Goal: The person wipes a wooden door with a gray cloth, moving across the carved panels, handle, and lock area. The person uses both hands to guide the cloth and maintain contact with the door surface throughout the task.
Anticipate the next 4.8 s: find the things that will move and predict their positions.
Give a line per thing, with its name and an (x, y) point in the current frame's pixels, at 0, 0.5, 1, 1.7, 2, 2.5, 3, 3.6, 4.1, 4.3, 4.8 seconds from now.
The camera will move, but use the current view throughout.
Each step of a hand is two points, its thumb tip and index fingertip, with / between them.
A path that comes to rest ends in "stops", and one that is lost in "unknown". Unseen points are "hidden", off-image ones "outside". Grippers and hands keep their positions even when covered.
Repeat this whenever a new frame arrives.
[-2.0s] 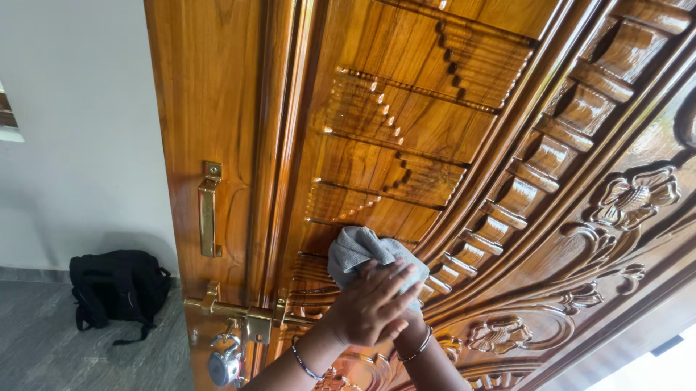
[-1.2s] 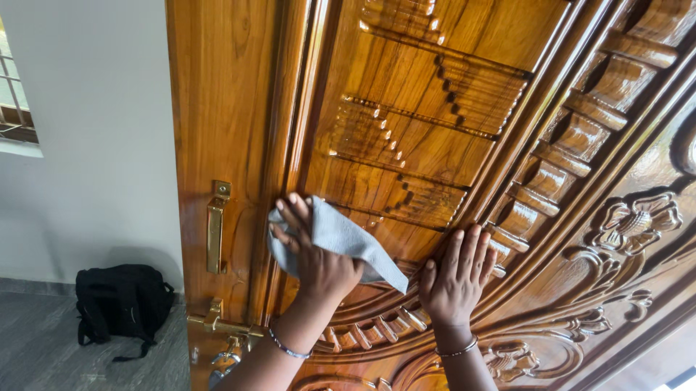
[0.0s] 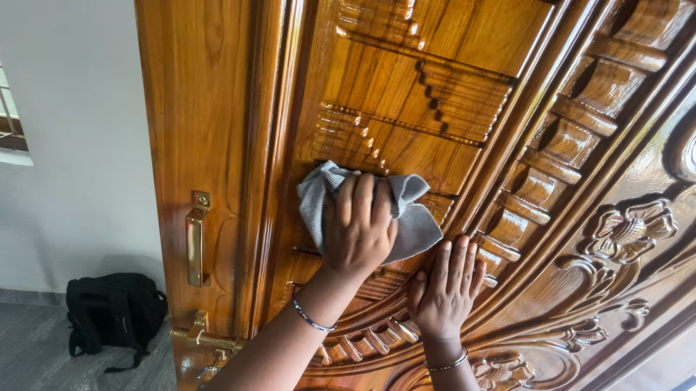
gray cloth: (365, 214) (361, 255) (345, 244) (312, 291) (319, 287) (345, 308) (299, 315) (349, 323) (440, 247) (464, 181) (347, 251)
left hand: (390, 207)/(380, 182) (389, 255)/(390, 236) (374, 244)/(365, 223) (341, 291)/(333, 269) (347, 282)/(338, 262) (363, 312)/(366, 303) (324, 315)/(320, 295) (376, 329)/(381, 314) (462, 254)/(477, 220) (503, 185)/(507, 134) (387, 261)/(385, 217)
right hand: (426, 271)/(451, 241) (425, 274)/(451, 243) (427, 272)/(454, 241) (431, 271)/(455, 240) (431, 271)/(456, 239) (432, 272)/(457, 241) (433, 272)/(458, 242) (460, 280)/(507, 256) (452, 290)/(497, 260) (451, 289)/(494, 262) (484, 202)/(531, 156)

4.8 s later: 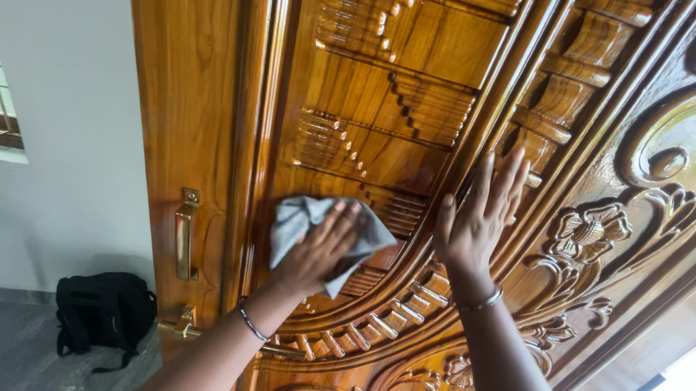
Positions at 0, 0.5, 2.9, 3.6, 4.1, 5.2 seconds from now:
gray cloth: (328, 241) (359, 133) hidden outside outside outside
left hand: (366, 251)/(364, 210) (398, 152)/(405, 93) unknown
right hand: (451, 197)/(492, 155) (440, 174)/(481, 134) (447, 177)/(493, 137) (452, 180)/(501, 139) (509, 212)/(519, 161) outside

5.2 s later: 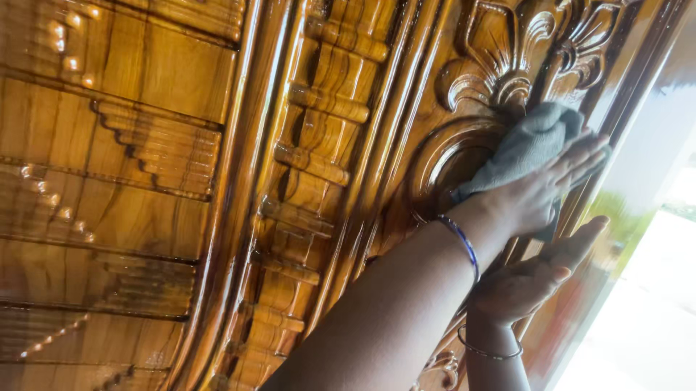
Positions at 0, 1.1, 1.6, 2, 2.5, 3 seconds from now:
gray cloth: (527, 163) (406, 231) (438, 243) (389, 296) (349, 297) (269, 336)
left hand: (548, 181)/(599, 149) (396, 143)/(391, 89) (442, 258)/(463, 223) (416, 344)/(437, 319) (354, 317)/(375, 293) (206, 311)/(205, 310)
right hand: (572, 275)/(601, 222) (377, 271)/(415, 216) (416, 262)/(465, 228) (354, 321)/(402, 288) (321, 334)/(360, 284) (220, 355)/(299, 308)

